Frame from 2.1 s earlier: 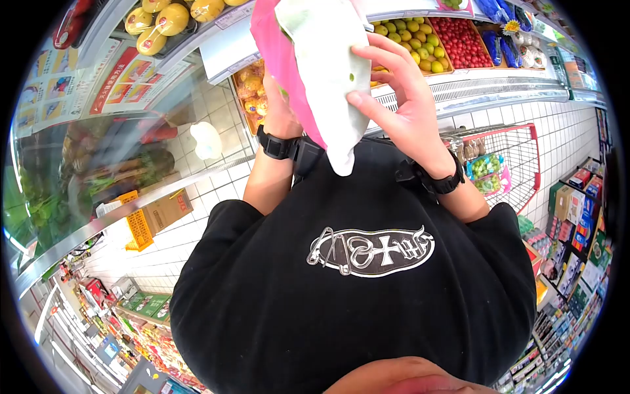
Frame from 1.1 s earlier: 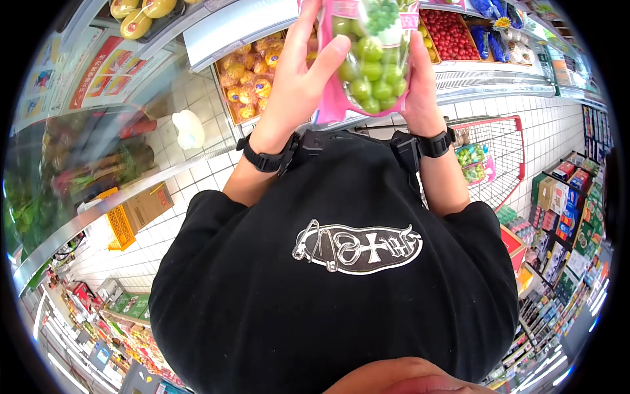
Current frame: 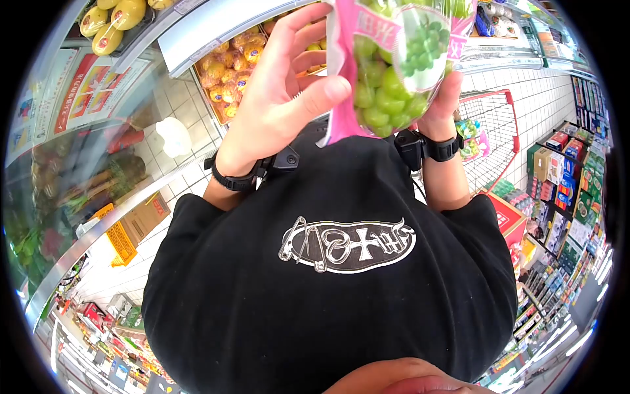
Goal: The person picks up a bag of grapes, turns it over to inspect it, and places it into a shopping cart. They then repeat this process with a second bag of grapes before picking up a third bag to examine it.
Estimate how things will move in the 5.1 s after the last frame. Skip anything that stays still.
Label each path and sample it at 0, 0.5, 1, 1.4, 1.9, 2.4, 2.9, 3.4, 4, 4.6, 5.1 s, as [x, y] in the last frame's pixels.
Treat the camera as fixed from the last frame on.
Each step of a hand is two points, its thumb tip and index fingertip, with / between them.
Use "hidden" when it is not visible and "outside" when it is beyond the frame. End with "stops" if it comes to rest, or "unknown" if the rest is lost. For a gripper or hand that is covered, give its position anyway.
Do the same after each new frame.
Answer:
pink bag of green grapes: [399, 59] [354, 63] [342, 73] [315, 77] [273, 104] [320, 80] [365, 77] [371, 78] [420, 81] [503, 174] [506, 148]
left hand: [352, 71]/[327, 4] [352, 121]/[329, 39] [355, 122]/[326, 47] [263, 57]/[295, 30] [256, 60]/[297, 36] [269, 36]/[299, 21] [370, 84]/[337, 8] [379, 64]/[353, 13] [427, 88]/[423, 45] [481, 138]/[488, 117] [448, 132]/[458, 108]
right hand: [461, 73]/[400, 20] [403, 134]/[409, 26] [356, 148]/[416, 20] [330, 135]/[364, 30] [379, 140]/[343, 101] [343, 153]/[374, 46] [402, 78]/[386, 45] [410, 64]/[376, 54] [414, 103]/[465, 72] [510, 195]/[503, 171] [513, 160]/[505, 149]

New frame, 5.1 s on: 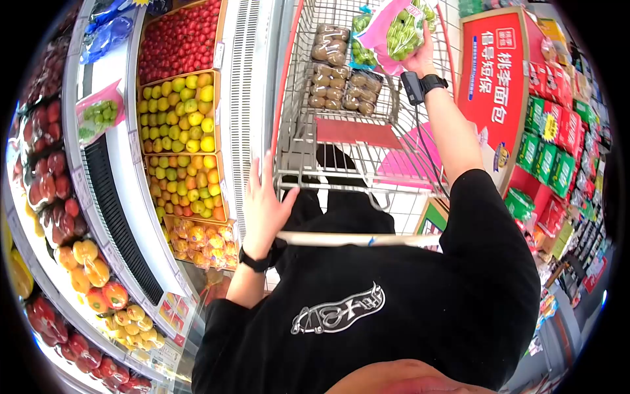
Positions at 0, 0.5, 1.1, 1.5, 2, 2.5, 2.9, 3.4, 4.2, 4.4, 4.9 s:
pink bag of green grapes: [396, 32] [362, 4] [341, 4] [333, 6] stops
left hand: [294, 189]/[267, 154] [280, 193]/[260, 160] [283, 194]/[271, 166] [282, 198]/[270, 168] [286, 196]/[266, 167] [277, 224]/[256, 191] [273, 263]/[249, 240] [223, 319]/[209, 309] [207, 307]/[206, 300] [182, 278]/[181, 270] [95, 142]/[96, 135]
right hand: [426, 20]/[403, 17] outside outside outside outside [372, 37]/[373, 33] [393, 90]/[388, 87] [219, 254]/[207, 242] [128, 205]/[119, 163] [96, 141]/[84, 103] [94, 139]/[80, 114]

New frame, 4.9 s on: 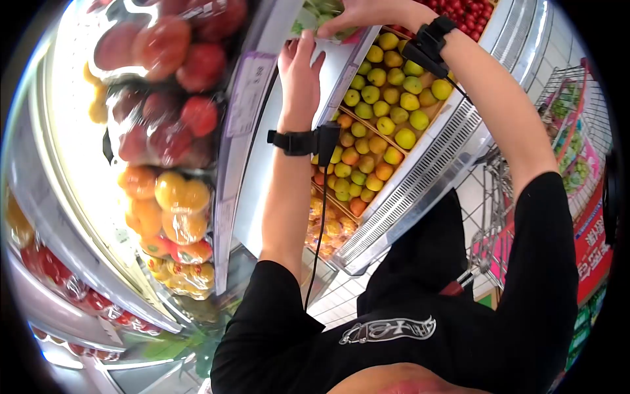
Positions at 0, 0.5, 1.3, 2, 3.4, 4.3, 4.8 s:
pink bag of green grapes: [323, 18] [315, 22] [359, 218] [298, 352] outside outside [360, 388]
left hand: [304, 36]/[299, 26] [311, 11]/outside [363, 269]/[342, 231] [303, 387]/[274, 361] outside outside [295, 391]/outside
right hand: [323, 32]/outside [339, 25]/outside [364, 279]/[382, 214] [309, 392]/[311, 366] outside outside outside

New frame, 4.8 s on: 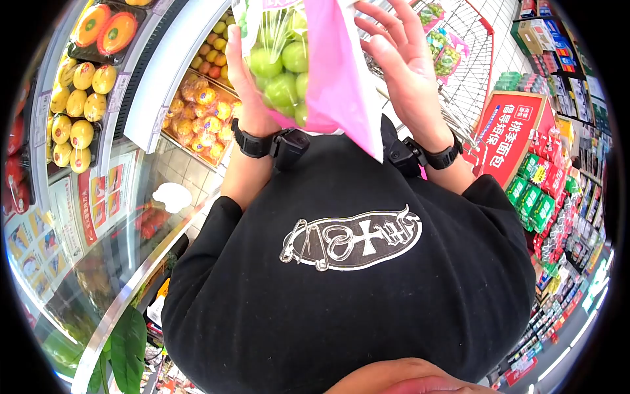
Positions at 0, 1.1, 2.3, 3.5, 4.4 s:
pink bag of green grapes: [305, 59] [280, 69] [397, 51] [408, 15] outside
right hand: [370, 44]/outside [310, 62]/outside [444, 33]/[404, 14] [422, 30]/outside outside

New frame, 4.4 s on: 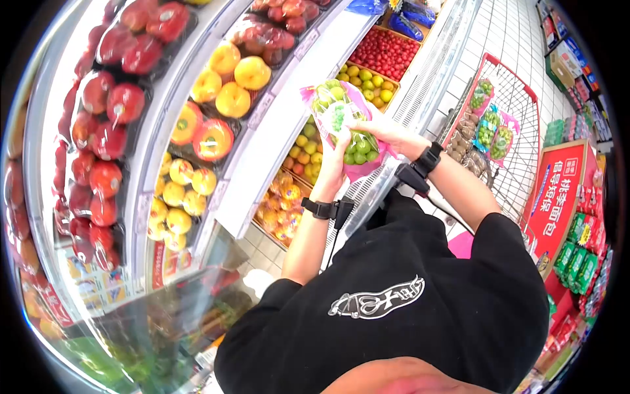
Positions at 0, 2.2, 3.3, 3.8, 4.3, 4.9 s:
pink bag of green grapes: [345, 126] hidden [335, 35] stops

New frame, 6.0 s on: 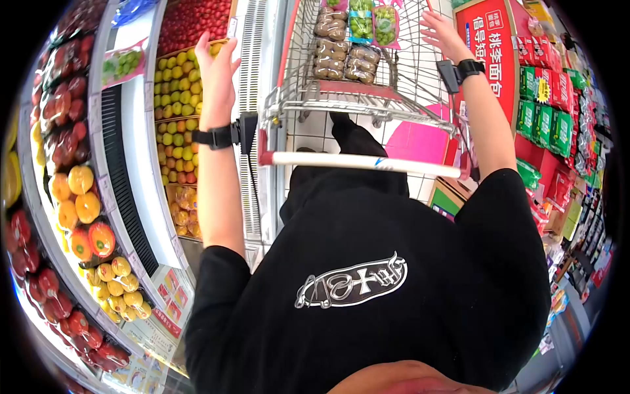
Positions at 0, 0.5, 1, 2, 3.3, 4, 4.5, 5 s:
pink bag of green grapes: [386, 25] [386, 25] [382, 18] outside [194, 277] [167, 259] [160, 266] [161, 270]
left hand: [233, 40]/[209, 34] [303, 3]/outside outside [388, 17]/outside [173, 291]/[164, 273] [147, 285]/[141, 265] [150, 287]/[138, 268] [148, 289]/[138, 273]
right hand: [423, 16]/[422, 15] [380, 3]/outside [380, 2]/[386, 3] outside [181, 291]/[146, 269] [175, 276]/[137, 249] [175, 276]/[129, 254] [157, 272]/[128, 252]

